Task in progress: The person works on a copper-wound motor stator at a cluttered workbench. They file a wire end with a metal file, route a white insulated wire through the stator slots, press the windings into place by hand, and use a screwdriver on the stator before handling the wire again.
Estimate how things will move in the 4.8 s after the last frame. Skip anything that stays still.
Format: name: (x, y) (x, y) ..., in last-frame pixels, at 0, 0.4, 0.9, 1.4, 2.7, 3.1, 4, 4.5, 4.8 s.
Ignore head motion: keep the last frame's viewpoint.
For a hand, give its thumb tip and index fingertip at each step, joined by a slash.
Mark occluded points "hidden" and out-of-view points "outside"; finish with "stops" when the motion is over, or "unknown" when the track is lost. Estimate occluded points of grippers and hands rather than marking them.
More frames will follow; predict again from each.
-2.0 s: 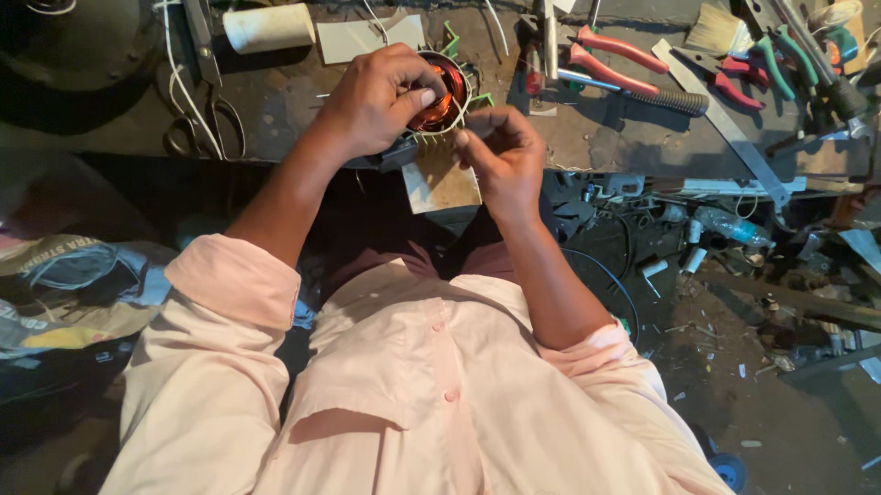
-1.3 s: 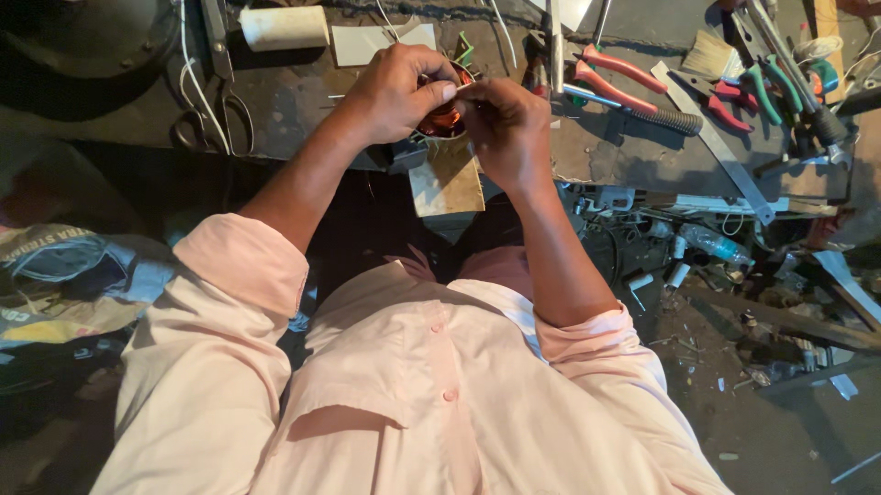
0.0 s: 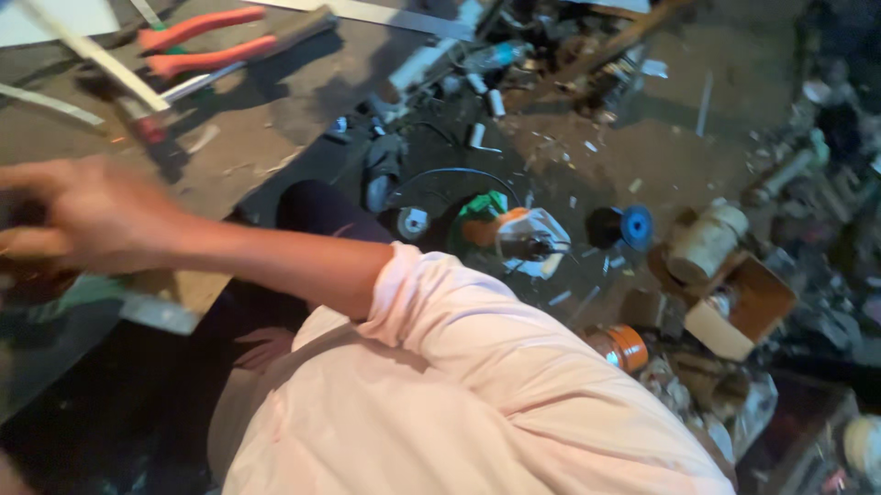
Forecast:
right hand: outside outside (177, 26)/(200, 50) (131, 206)/(85, 187) (154, 176)/(145, 171) (145, 168)/(138, 162) (153, 181)/(155, 173) (148, 186)/(150, 178) (153, 181)/(148, 175)

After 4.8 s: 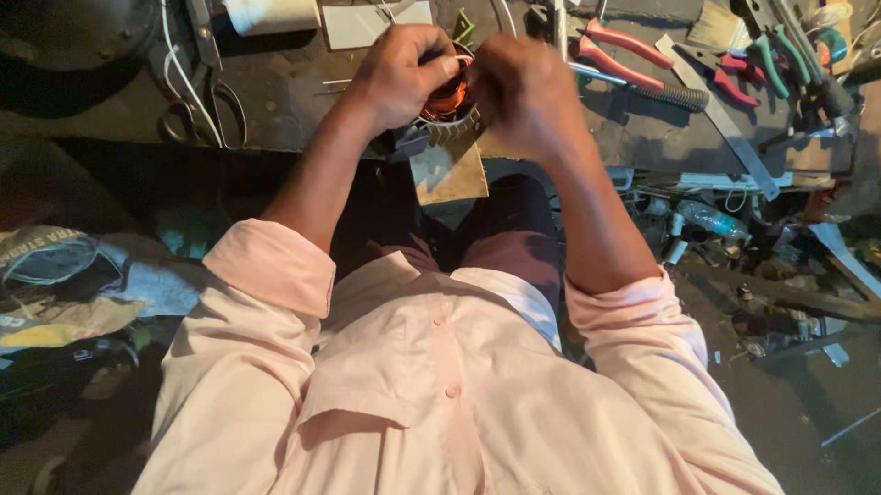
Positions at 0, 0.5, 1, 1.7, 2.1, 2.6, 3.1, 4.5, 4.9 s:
right hand: (477, 94)/(480, 88) (483, 93)/(494, 93) (464, 101)/(461, 92) (477, 86)/(478, 82) (483, 94)/(482, 91) (470, 95)/(476, 93) (462, 89)/(464, 80) (476, 104)/(478, 99) (455, 95)/(462, 90)

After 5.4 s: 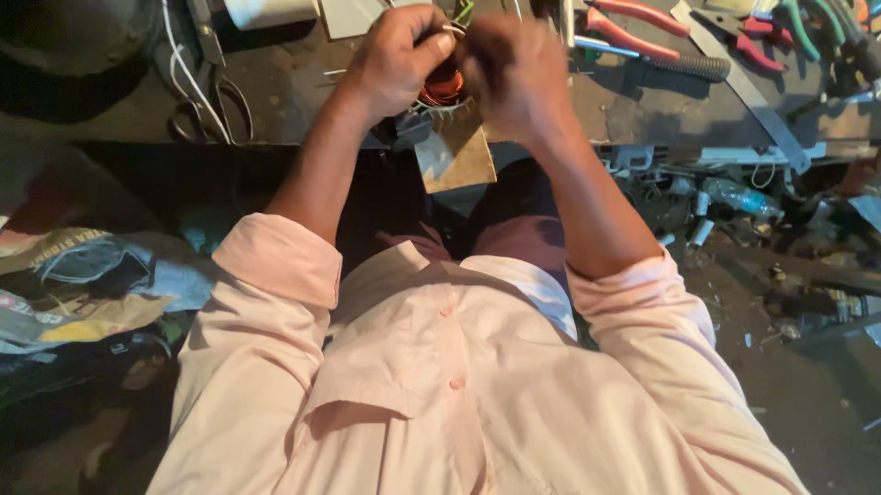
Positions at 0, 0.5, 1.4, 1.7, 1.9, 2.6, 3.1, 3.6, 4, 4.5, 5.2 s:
right hand: (464, 67)/(470, 65) (495, 74)/(498, 68) (479, 71)/(489, 67) (475, 65)/(480, 62) (472, 65)/(475, 63) (502, 61)/(500, 67) (478, 68)/(483, 65) (465, 68)/(469, 67) (476, 65)/(480, 60) (491, 68)/(491, 68) (466, 77)/(467, 64)

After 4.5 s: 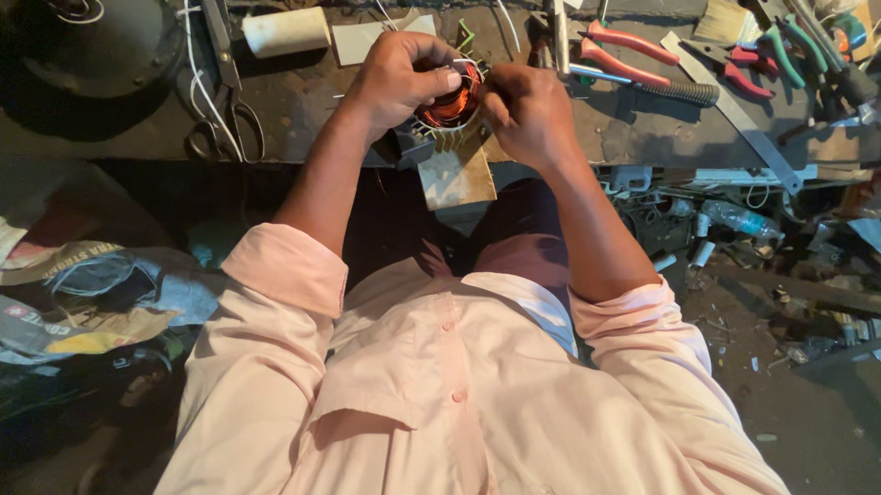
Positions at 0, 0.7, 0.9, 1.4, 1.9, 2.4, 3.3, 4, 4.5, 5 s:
large orange-red handled combination pliers: (603, 45) (603, 45) (603, 45) (586, 43) (608, 49) (561, 181) (436, 162) (440, 155) (487, 199) (631, 81)
short white insulated lead wire: (464, 62) (456, 62) (451, 67) (442, 78) (435, 75) (426, 82) (442, 88) (445, 88) (438, 76) (438, 76)
left hand: (452, 77)/(459, 71) (450, 77)/(448, 77) (442, 78)/(441, 79) (419, 106)/(428, 68) (425, 118)/(427, 95) (380, 94)/(380, 91) (393, 107)/(389, 103) (398, 100)/(395, 96) unknown
right hand: (491, 93)/(492, 93) (468, 101)/(468, 90) (461, 111)/(471, 107) (584, 76)/(599, 23) (615, 94)/(644, 60) (558, 233)/(549, 205) (470, 230)/(429, 174) (463, 226)/(434, 178) (515, 254)/(479, 208) (636, 137)/(638, 107)

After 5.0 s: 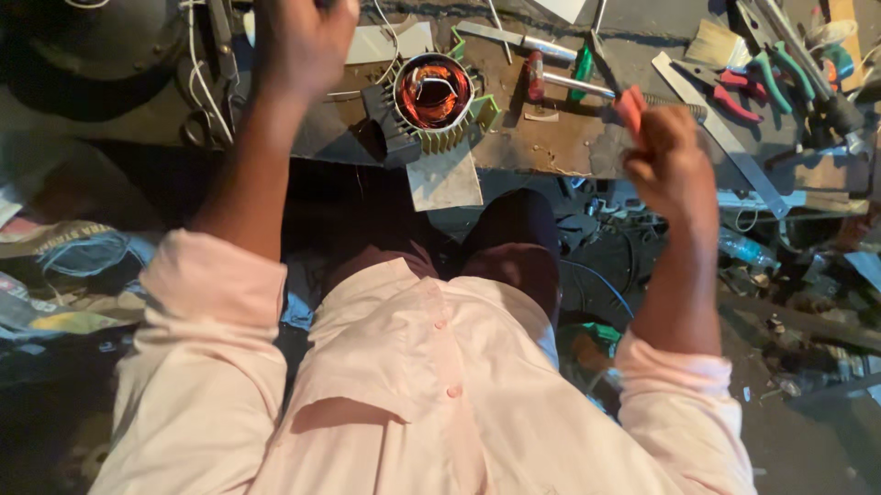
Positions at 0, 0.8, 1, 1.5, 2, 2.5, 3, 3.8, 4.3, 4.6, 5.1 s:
large orange-red handled combination pliers: (626, 99) (618, 67) stops
short white insulated lead wire: (435, 81) (437, 78) (438, 71) (440, 66) (448, 71) (449, 69) (432, 63) (452, 62) stops
left hand: (346, 19)/outside (415, 88)/(418, 73) (422, 77)/(421, 66) (426, 69)/(423, 58) (440, 73)/(435, 61) (436, 66)/(436, 61) (420, 65)/(426, 50) (441, 66)/(442, 55) (449, 67)/(445, 51) (449, 68)/(443, 58) (443, 72)/(438, 56)
right hand: (630, 155)/(633, 125) (499, 85)/(461, 59) (482, 64)/(465, 41) (463, 73)/(458, 70) (469, 80)/(460, 72) (466, 81)/(461, 66) (460, 69)/(460, 63) (463, 62)/(466, 65) (464, 57)/(469, 59) (469, 61)/(469, 62) (468, 67)/(470, 65)

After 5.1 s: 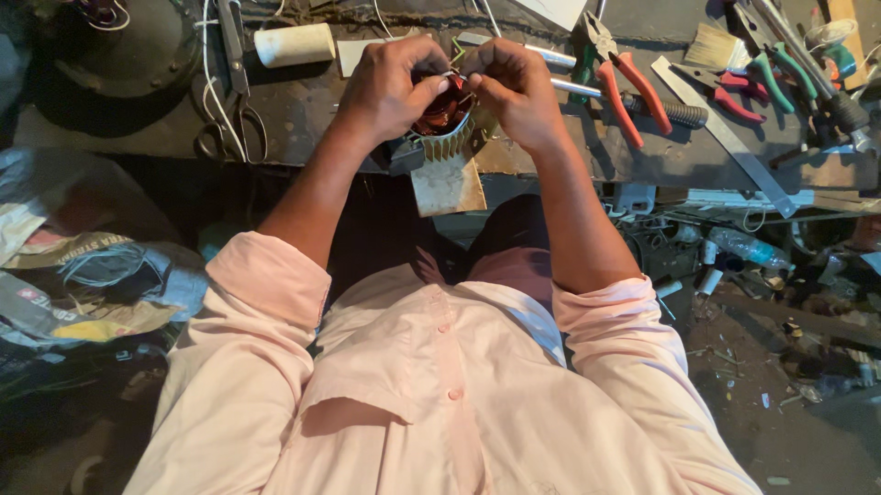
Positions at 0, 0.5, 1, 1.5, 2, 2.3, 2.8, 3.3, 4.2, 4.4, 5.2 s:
short white insulated lead wire: (454, 76) (458, 73) (458, 75) (458, 76) (458, 80) (456, 81) (447, 82) (438, 84) (434, 80) (438, 81) (446, 98)
left hand: (446, 81)/(441, 67) (446, 78)/(450, 65) (451, 72)/(449, 66) (454, 77)/(446, 72) (452, 81)/(441, 68) (444, 79)/(440, 68) (430, 77)/(438, 77) (414, 92)/(415, 73) (418, 83)/(412, 74) (416, 85)/(412, 70) (432, 101)/(432, 89)
right hand: (471, 76)/(473, 74) (476, 93)/(474, 72) (465, 81)/(469, 71) (467, 80)/(469, 74) (472, 85)/(473, 79) (466, 88)/(465, 79) (458, 88)/(463, 84) (474, 97)/(471, 72) (452, 77)/(468, 75) (458, 99)/(472, 80) (460, 107)/(466, 100)

